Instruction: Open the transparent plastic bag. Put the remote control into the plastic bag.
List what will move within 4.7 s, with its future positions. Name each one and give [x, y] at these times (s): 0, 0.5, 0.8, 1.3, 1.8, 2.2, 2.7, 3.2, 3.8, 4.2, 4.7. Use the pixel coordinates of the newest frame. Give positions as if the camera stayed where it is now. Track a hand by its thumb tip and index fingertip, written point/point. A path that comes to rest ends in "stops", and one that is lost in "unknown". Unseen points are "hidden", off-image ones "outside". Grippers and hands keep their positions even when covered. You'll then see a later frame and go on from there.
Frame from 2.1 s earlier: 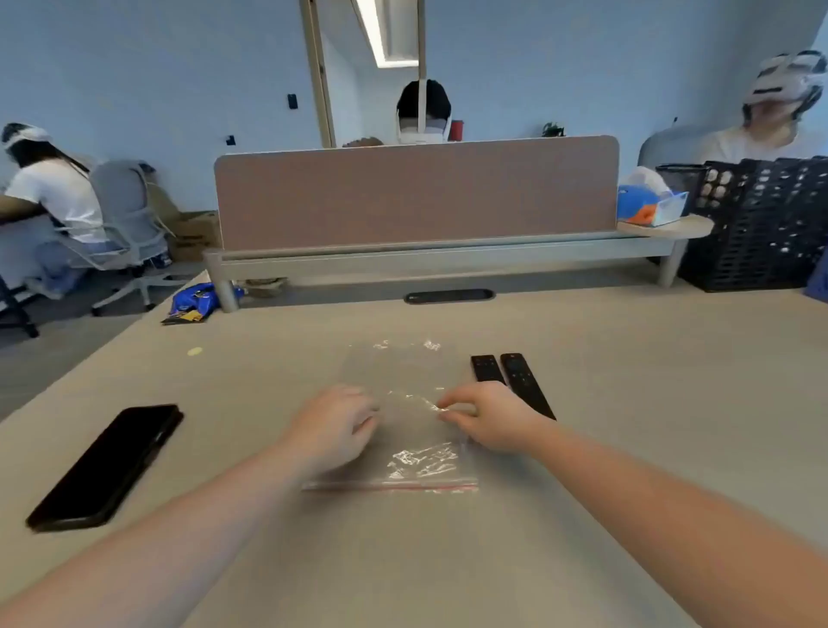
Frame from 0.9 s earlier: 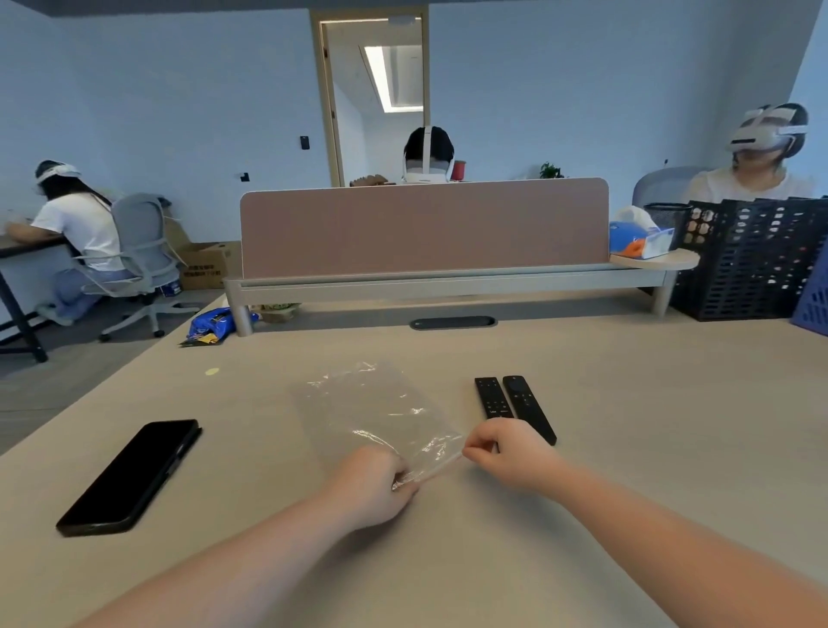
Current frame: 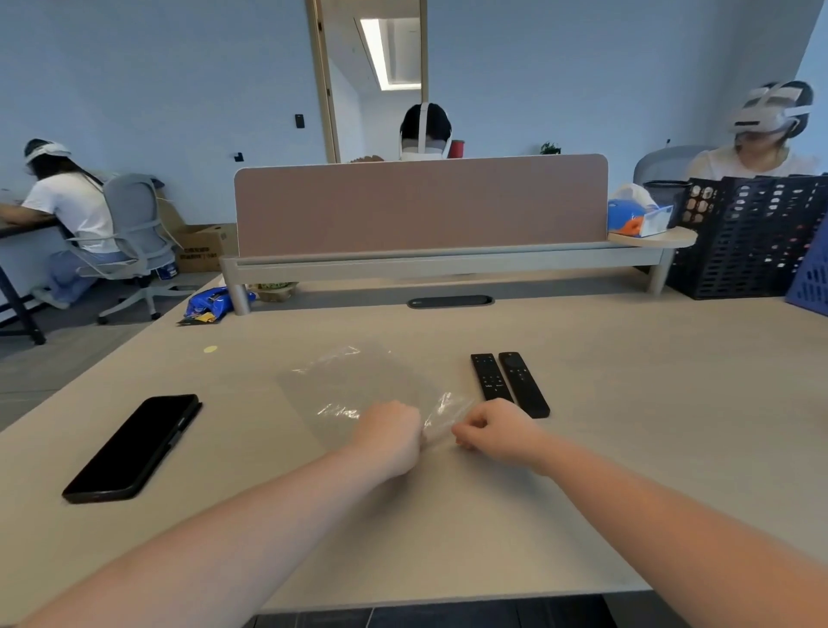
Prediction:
transparent zip plastic bag: [369, 395] [395, 393] [390, 397] [397, 394] [421, 400] [421, 381] [427, 384] [427, 393] [443, 389] [421, 375] [405, 402]
black remote control with many buttons: [490, 379] [490, 379] [490, 379] [490, 379] [490, 379] [490, 379] [490, 379] [489, 380] [493, 362] [480, 336] [449, 396]
left hand: [418, 432]/[407, 439] [461, 439]/[437, 441] [466, 424]/[454, 428] [444, 412]/[437, 428] [379, 380]/[377, 387] [370, 356]/[378, 354] [375, 372]/[376, 377] [379, 368]/[381, 377] [393, 366]/[394, 371] [381, 357]/[379, 356] [369, 348]/[373, 365]
right hand: [453, 425]/[461, 443] [459, 417]/[453, 425] [445, 407]/[458, 416] [443, 408]/[459, 419] [483, 418]/[497, 412] [480, 419]/[480, 413] [500, 420]/[494, 418] [482, 393]/[508, 395] [508, 358]/[511, 363] [513, 333]/[507, 335] [476, 382]/[471, 393]

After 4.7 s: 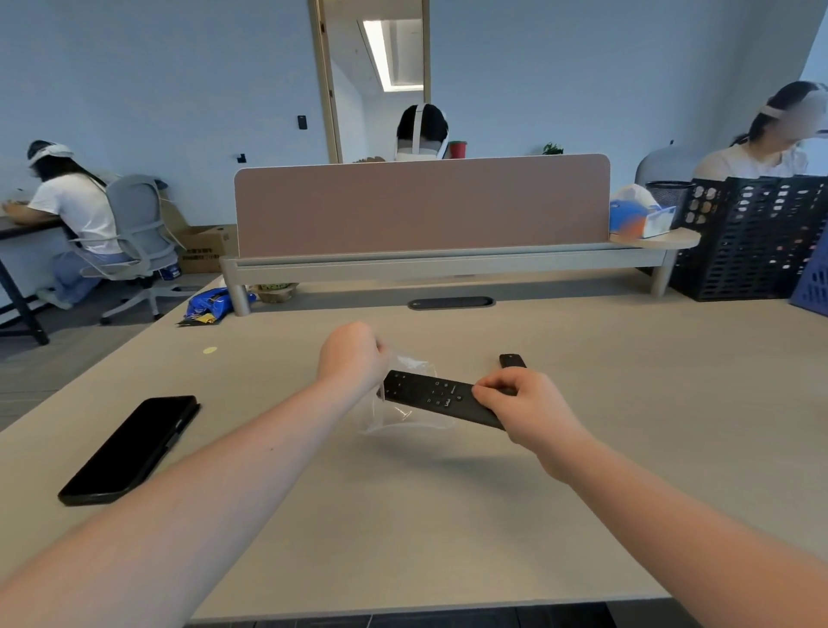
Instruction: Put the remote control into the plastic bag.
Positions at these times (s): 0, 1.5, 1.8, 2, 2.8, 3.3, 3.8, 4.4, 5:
transparent zip plastic bag: [404, 404] [427, 392] [430, 396] [435, 408] [433, 415] [403, 398] [430, 415] [421, 402] [421, 396]
black remote control with many buttons: [446, 399] [384, 372] [385, 377] [385, 377] [385, 377] [412, 411] [375, 367] [411, 394] [412, 391]
slim black remote control: [512, 364] [512, 364] [512, 364] [512, 364] [503, 348] [461, 384] [464, 376] [435, 369] [425, 369]
left hand: [367, 349]/[371, 367] [453, 384]/[462, 390] [458, 379]/[462, 383] [444, 380]/[448, 387] [439, 368]/[415, 389] [397, 345]/[380, 369] [448, 360]/[431, 376] [429, 358]/[413, 377] [425, 367]/[409, 384]
right hand: [475, 385]/[470, 396] [434, 394]/[428, 393] [441, 406]/[434, 401] [473, 403]/[468, 413] [504, 370]/[514, 357] [491, 383]/[476, 379] [447, 386]/[466, 376] [415, 397]/[420, 382] [430, 394]/[435, 400]

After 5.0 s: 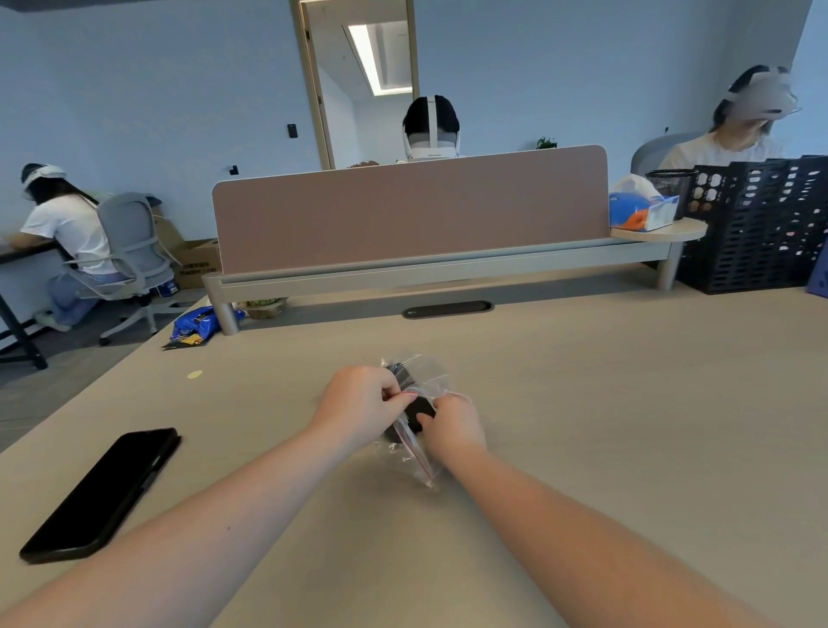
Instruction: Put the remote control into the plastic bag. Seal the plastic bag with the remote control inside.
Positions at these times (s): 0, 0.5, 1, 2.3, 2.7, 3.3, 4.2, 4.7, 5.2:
transparent zip plastic bag: [414, 421] [418, 417] [421, 427] [424, 400] [427, 400] [394, 419] [384, 440] [381, 442] [394, 433]
black remote control with many buttons: [393, 433] [394, 433] [399, 436] [383, 435] [388, 432] [356, 450] [333, 470] [331, 471] [338, 460]
slim black remote control: [413, 399] [416, 410] [419, 417] [408, 415] [413, 418] [398, 431] [390, 446] [390, 450] [392, 430]
left hand: [417, 388]/[400, 408] [419, 384]/[403, 401] [425, 381]/[405, 400] [367, 368]/[375, 366] [375, 376]/[381, 375] [363, 387]/[363, 381] [354, 401]/[359, 402] [346, 407]/[343, 414] [331, 408]/[329, 420]
right hand: [427, 414]/[432, 420] [421, 412]/[423, 410] [439, 404]/[438, 413] [514, 350]/[517, 360] [517, 342]/[490, 341] [380, 368]/[374, 368] [353, 389]/[350, 387] [362, 409]/[369, 418] [421, 396]/[431, 411]

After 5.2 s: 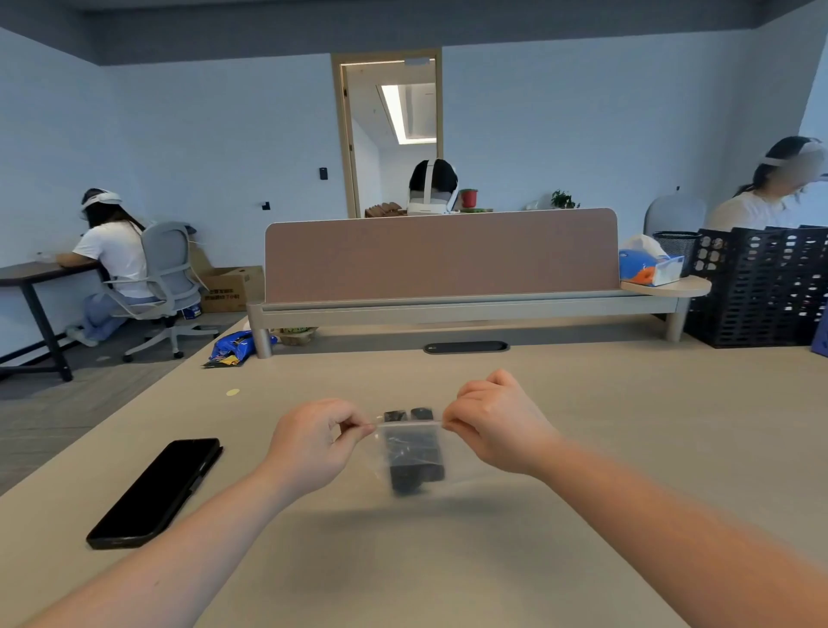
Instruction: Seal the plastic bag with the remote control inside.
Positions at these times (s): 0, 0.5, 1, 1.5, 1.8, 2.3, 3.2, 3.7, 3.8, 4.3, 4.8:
transparent zip plastic bag: [424, 451] [442, 453] [445, 455] [446, 456] [447, 455] [444, 468] [442, 466] [441, 470] [440, 474] [439, 492] [420, 487]
left hand: [372, 425]/[369, 435] [370, 430]/[367, 438] [377, 435]/[372, 441] [381, 435]/[380, 442] [382, 439]/[379, 444] [374, 494]/[364, 503] [370, 419]/[360, 440] [377, 416]/[371, 403] [370, 418]/[377, 407] [394, 437]/[375, 412] [373, 462]/[374, 449]
right hand: [450, 419]/[456, 435] [495, 422]/[499, 435] [501, 420]/[505, 422] [513, 421]/[528, 427] [520, 428]/[537, 438] [519, 497]/[539, 483] [464, 407]/[481, 428] [482, 410]/[472, 387] [489, 407]/[474, 384] [458, 414]/[469, 409] [459, 467]/[463, 440]

